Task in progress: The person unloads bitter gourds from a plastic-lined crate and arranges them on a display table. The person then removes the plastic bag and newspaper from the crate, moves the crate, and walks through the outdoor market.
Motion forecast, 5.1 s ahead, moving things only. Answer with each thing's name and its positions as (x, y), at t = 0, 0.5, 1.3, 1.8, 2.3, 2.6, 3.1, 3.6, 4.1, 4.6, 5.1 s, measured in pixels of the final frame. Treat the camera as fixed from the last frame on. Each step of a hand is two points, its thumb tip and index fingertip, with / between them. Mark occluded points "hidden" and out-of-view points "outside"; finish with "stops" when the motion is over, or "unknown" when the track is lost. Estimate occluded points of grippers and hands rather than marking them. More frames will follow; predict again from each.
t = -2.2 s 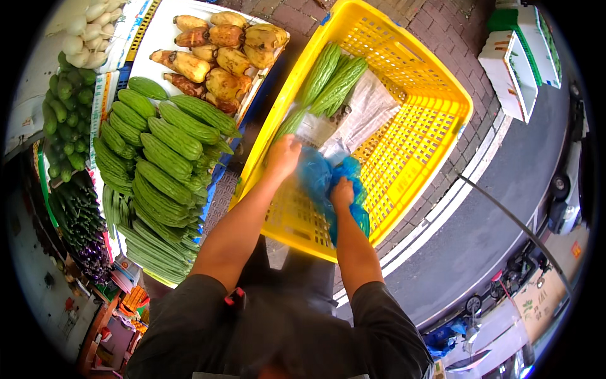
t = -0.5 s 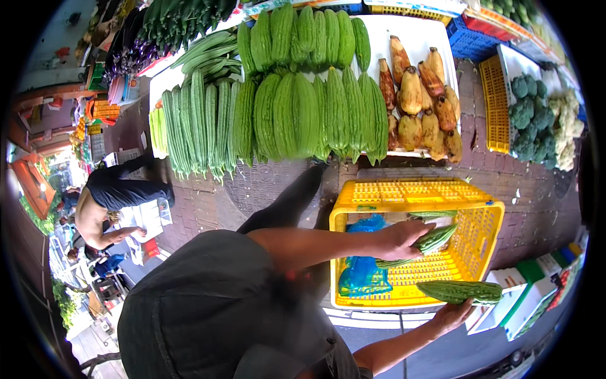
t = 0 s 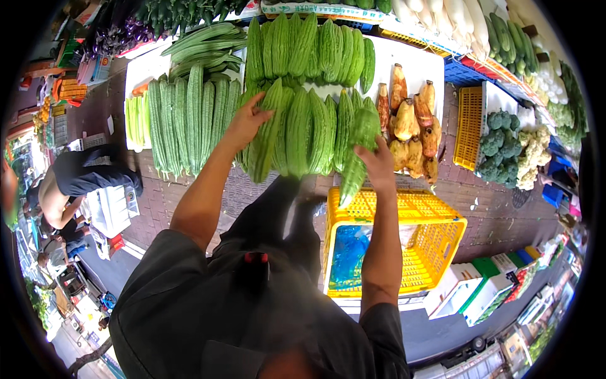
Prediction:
green bitter gourd: (268, 128) (263, 119) (264, 104) hidden hidden hidden hidden hidden hidden hidden hidden
green bitter gourd: (360, 152) (341, 128) (329, 119) (336, 118) (336, 118) (336, 118) (336, 118) (336, 118) (336, 118) hidden hidden
green bitter gourd: (423, 222) (423, 222) (423, 222) (423, 222) (414, 204) (411, 202) (413, 205) (406, 241) (300, 122) (256, 123) (263, 123)
pair of green bitter gourds: hidden hidden hidden hidden (401, 207) (399, 206) (405, 216) (397, 261) (398, 245) (317, 139) (309, 129)
left hand: (273, 114)/(265, 96) (269, 113)/(256, 104) (279, 117)/(262, 102) (365, 238)/(370, 229) (389, 205)/(390, 189) (390, 209)/(388, 192) (399, 214)/(392, 203) (383, 257)/(379, 251) (311, 154)/(298, 151) (262, 143)/(261, 139) (255, 138)/(254, 135)
right hand: (360, 151)/(374, 140) (329, 128)/(353, 117) (321, 146)/(350, 133) (390, 240)/(389, 240) (379, 207)/(376, 207) (381, 206)/(376, 207) (391, 218)/(391, 213) (370, 268)/(379, 269) (384, 276)/(383, 264) (318, 183)/(322, 172) (301, 170)/(307, 165)

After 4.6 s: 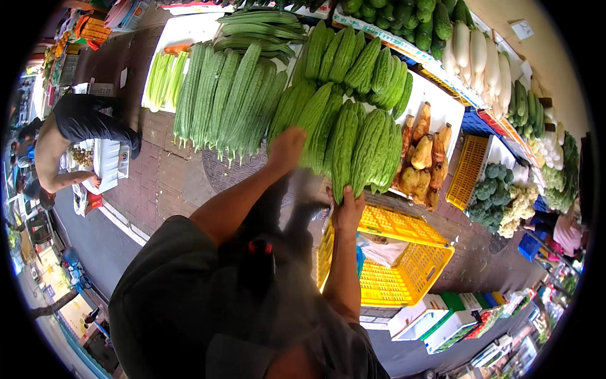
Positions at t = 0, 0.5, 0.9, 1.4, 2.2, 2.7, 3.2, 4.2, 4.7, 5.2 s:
pair of green bitter gourds: (357, 150) (354, 140) (348, 137) stops
long ridged green luffa: hidden hidden hidden hidden hidden (267, 19) (267, 19) (267, 19) (258, 16) (258, 11)
left hand: (307, 138)/(304, 134) (297, 132)/(294, 128) (291, 118)/(290, 119) (294, 118)/(283, 112) (296, 122)/(280, 112) (294, 123)/(287, 113) (251, 111)/(235, 103) (297, 123)/(288, 114) (307, 129)/(295, 116) (304, 123)/(291, 110)
right hand: (350, 188)/(352, 180) (339, 173)/(342, 170) (281, 158)/(282, 154) (307, 197)/(312, 192) (313, 185)/(317, 179) (284, 106)/(283, 102) (290, 116)/(290, 112) (289, 69)/(290, 64) (274, 23)/(271, 9) (272, 21)/(275, 6)

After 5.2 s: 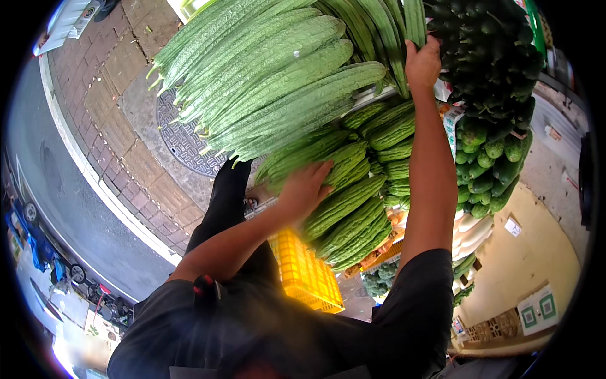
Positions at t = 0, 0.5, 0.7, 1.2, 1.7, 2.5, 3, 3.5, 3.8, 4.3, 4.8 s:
yellow plastic crate: (305, 273) (305, 273) (305, 273) (305, 273) (305, 273) (305, 273) (305, 273) (305, 273) (305, 273) (305, 273) (297, 289)
long ridged green luffa: (415, 21) (395, 24) (395, 24) (395, 24) hidden hidden hidden hidden hidden hidden hidden
left hand: (331, 189)/(330, 162) (331, 185)/(330, 159) (327, 187)/(324, 163) (316, 176)/(310, 148) (305, 160)/(298, 141) (270, 240)/(266, 228) (211, 212)/(205, 210) (213, 227)/(208, 232) (211, 225)/(204, 205) (292, 273)/(296, 262) (299, 272)/(298, 262)
right hand: (407, 42)/(429, 39) (337, 147)/(330, 128) (311, 148)/(300, 131) (345, 144)/(350, 131) (363, 213)/(372, 204) (326, 302)/(326, 296) (314, 266)/(315, 258) (311, 262)/(313, 259) (298, 284)/(298, 278) (272, 281)/(271, 276) (306, 232)/(303, 229)

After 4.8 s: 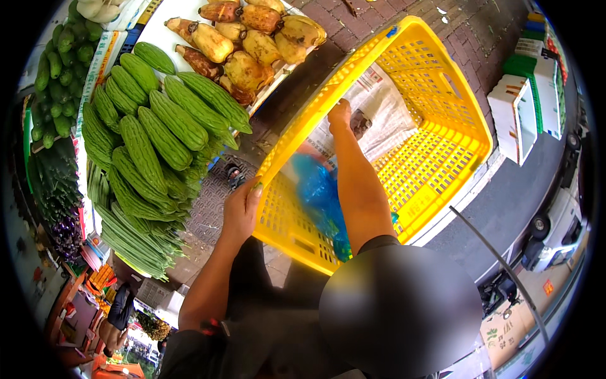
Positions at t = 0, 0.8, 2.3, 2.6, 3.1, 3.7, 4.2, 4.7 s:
yellow plastic crate: (369, 152) (378, 155) (354, 171) (354, 171) (380, 165) (381, 155) (398, 169) (389, 168)
blue plastic bag: (322, 199) (322, 199) (322, 199) (322, 199) (322, 199) (322, 199) (322, 199) (337, 199)
newspaper sheet: (365, 118) (365, 118) (365, 118) (365, 118) (365, 118) (379, 125) (344, 192) (217, 112)
small pale green gourd: hidden (384, 134) (148, 202) (132, 204) hidden hidden hidden hidden
left hand: (259, 189)/(260, 181) (283, 182)/(274, 175) (156, 204)/(156, 208) (141, 212)/(138, 213) (265, 194)/(257, 173) (253, 181)/(248, 170) (290, 207)/(294, 191) (144, 162)/(150, 141)
right hand: (332, 99)/(335, 100) (392, 152)/(381, 149) (262, 229)/(270, 214) (308, 221)/(314, 208) (381, 167)/(383, 175) (377, 161)/(375, 164) (287, 268)/(290, 255) (306, 241)/(318, 228)

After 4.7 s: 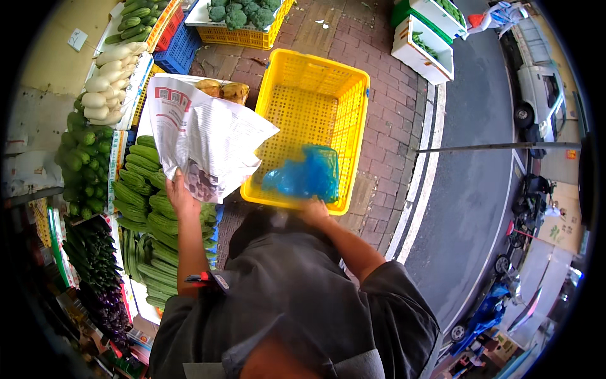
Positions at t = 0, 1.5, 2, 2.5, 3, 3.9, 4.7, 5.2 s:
yellow plastic crate: (308, 131) (308, 131) (310, 129) (320, 122) (362, 184) (395, 233) (402, 210) (420, 182)
blue plastic bag: (305, 177) (260, 171) (213, 157) (211, 160) (245, 158) (261, 130) (351, 67) (399, 57)
newspaper sheet: (206, 137) (292, 229) (237, 190) (212, 187) (229, 179) (284, 155) (383, 99) (430, 89)
left hand: (178, 171)/(177, 166) (260, 204)/(262, 195) (192, 195)/(196, 191) (169, 204)/(176, 197) (186, 196)/(192, 190) (249, 146)/(252, 144) (361, 80)/(356, 82) (414, 76)/(411, 72)
right hand: (299, 211)/(302, 200) (264, 198)/(261, 191) (295, 203)/(301, 191) (305, 196)/(312, 193) (373, 196)/(376, 197) (411, 246)/(404, 251) (370, 229)/(372, 227) (446, 111)/(442, 111)

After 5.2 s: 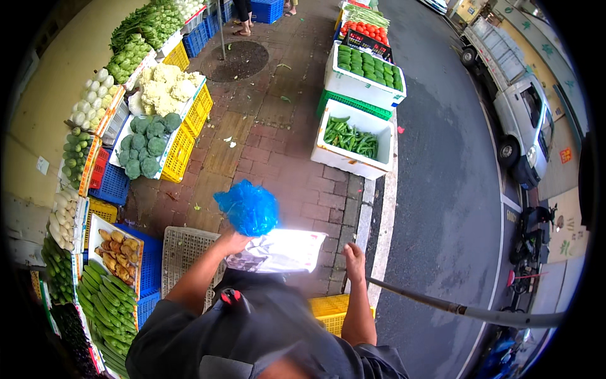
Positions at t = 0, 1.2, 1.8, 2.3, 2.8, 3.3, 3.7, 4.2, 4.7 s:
blue plastic bag: (248, 208) (305, 70) (292, 27) (314, 36) (343, 62) (319, 62) (318, 58) (310, 64) (313, 63)
newspaper sheet: (279, 251) (294, 67) (287, 24) (311, 14) (348, 15) (358, 45) (359, 44) stops
black plastic crate: (367, 45) (367, 45) (367, 45) (367, 45) (367, 45) (367, 45) (367, 45) (367, 60) (369, 50)
left hand: (255, 239)/(259, 230) (272, 77)/(272, 78) (291, 26)/(292, 28) (302, 24)/(303, 28) (340, 17)/(339, 19) (363, 46)/(362, 50) (346, 52)/(350, 56) (341, 64)/(339, 66) (340, 53)/(340, 53)
right hand: (342, 250)/(344, 246) (323, 62)/(319, 62) (303, 25)/(305, 21) (326, 38)/(325, 38) (346, 63)/(347, 64) (318, 62)/(320, 65) (319, 60)/(320, 63) (309, 64)/(309, 69) (314, 65)/(316, 67)

